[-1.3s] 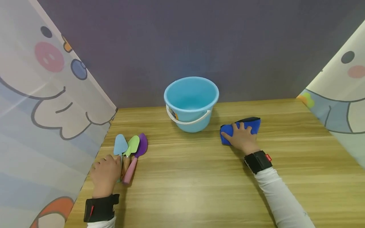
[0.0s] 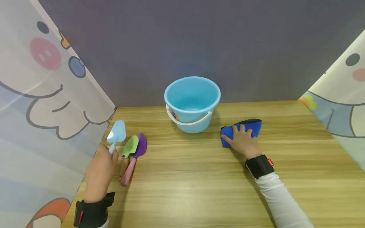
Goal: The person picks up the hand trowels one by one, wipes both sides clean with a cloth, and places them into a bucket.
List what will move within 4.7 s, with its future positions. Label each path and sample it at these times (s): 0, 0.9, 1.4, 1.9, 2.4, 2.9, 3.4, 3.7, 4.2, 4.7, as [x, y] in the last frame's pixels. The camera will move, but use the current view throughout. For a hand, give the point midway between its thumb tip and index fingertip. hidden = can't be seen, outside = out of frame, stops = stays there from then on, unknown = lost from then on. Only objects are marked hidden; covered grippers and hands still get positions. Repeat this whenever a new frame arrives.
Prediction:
light blue hand trowel: [115, 142] [173, 106] [187, 107] [192, 113] [185, 123] [188, 124] [190, 124] [189, 125] [190, 125] hidden
blue cloth with black trim: [242, 130] [231, 135] [248, 102] [229, 102] [206, 103] [207, 111] [208, 114] [207, 115] [208, 114] [204, 114]
left hand: [105, 154] [163, 118] [177, 120] [184, 123] [185, 125] [189, 126] [188, 127] [188, 127] [188, 127] [183, 123]
right hand: [230, 131] [228, 132] [249, 95] unknown

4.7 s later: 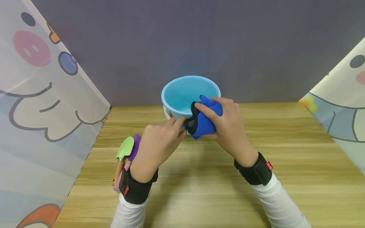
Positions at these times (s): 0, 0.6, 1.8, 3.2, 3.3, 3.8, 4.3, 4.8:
light blue hand trowel: hidden hidden [189, 121] [192, 115] [193, 115] [191, 114] stops
blue cloth with black trim: [205, 117] [203, 116] [212, 112] [221, 106] [222, 106] [227, 103] [231, 102] [235, 100]
left hand: [182, 126] [180, 126] [182, 123] [182, 122] [182, 122] [181, 121] [180, 120] [179, 119]
right hand: [197, 124] [193, 124] [204, 115] [216, 106] [217, 105] [222, 102] [225, 99] [230, 96]

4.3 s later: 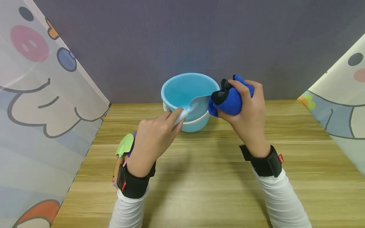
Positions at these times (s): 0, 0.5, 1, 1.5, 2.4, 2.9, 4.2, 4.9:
light blue hand trowel: [190, 110] [190, 109] [188, 108] [188, 108] [188, 107] [191, 109] hidden [181, 125]
blue cloth with black trim: [230, 99] [234, 96] [236, 96] [235, 95] [239, 94] [249, 95] [205, 115] [209, 114]
left hand: [180, 116] [179, 115] [177, 115] [176, 117] [177, 114] [180, 120] [178, 129] [184, 125]
right hand: [224, 95] [230, 93] [231, 91] [231, 90] [236, 89] [248, 90] [188, 124] [196, 119]

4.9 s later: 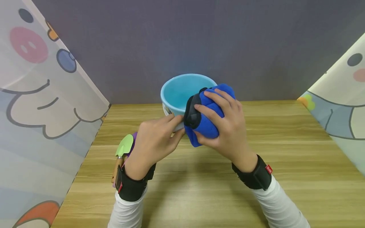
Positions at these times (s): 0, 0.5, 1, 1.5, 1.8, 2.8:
light blue hand trowel: [180, 125] [185, 123] [190, 120] [194, 119] [193, 118] [192, 116]
blue cloth with black trim: [208, 115] [211, 115] [214, 113] [220, 112] [226, 108] [233, 104]
right hand: [195, 120] [201, 118] [207, 113] [215, 109] [220, 105] [228, 99]

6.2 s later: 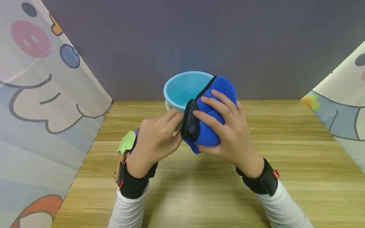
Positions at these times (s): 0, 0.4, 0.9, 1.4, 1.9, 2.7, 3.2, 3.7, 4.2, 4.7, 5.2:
light blue hand trowel: hidden hidden [184, 120] [193, 118] [197, 117] [194, 114] [192, 113] [185, 121] [180, 123] [181, 120] [183, 119]
blue cloth with black trim: [209, 115] [208, 114] [211, 113] [219, 114] [228, 112] [235, 103] [240, 99] [211, 111] stops
right hand: [194, 128] [193, 129] [202, 120] [213, 113] [223, 108] [233, 97] [239, 92] [205, 112] [195, 120] [192, 121] [195, 119]

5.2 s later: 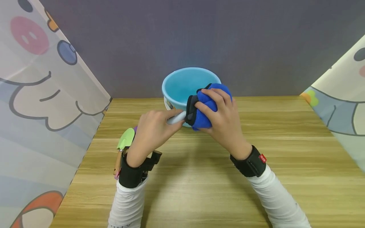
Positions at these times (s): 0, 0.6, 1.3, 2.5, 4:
light blue hand trowel: [182, 115] [187, 112] [187, 110] [188, 108] [189, 82]
blue cloth with black trim: [208, 107] [209, 107] [217, 102] [228, 95] [239, 92]
left hand: [181, 119] [181, 118] [181, 117] [181, 114] [179, 83]
right hand: [193, 115] [201, 109] [215, 101] [226, 92] [239, 86]

